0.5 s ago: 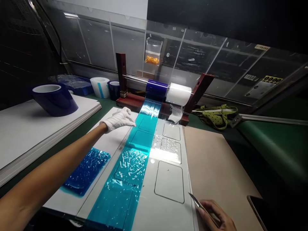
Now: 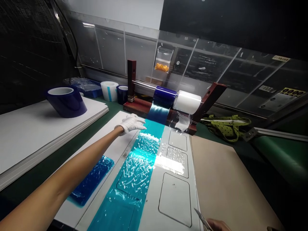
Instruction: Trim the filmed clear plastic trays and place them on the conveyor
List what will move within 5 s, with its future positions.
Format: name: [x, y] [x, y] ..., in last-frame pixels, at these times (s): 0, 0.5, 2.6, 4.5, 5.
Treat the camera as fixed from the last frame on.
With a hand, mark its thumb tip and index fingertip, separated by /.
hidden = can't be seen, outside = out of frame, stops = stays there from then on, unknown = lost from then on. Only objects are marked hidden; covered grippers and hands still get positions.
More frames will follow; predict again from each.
metal craft knife: [180, 221] [148, 211] [170, 205] [165, 210] outside
blue-filmed clear plastic tray: [135, 175] [135, 175] [135, 175] [139, 195] [135, 227]

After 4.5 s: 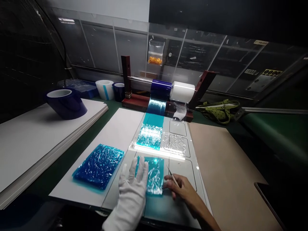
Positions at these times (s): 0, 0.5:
metal craft knife: [174, 180] [185, 196]
blue-filmed clear plastic tray: [150, 176] [152, 195]
left hand: [139, 184]/[150, 163] [131, 191]/[129, 182]
right hand: [165, 180]/[164, 182] [175, 208]/[166, 193]

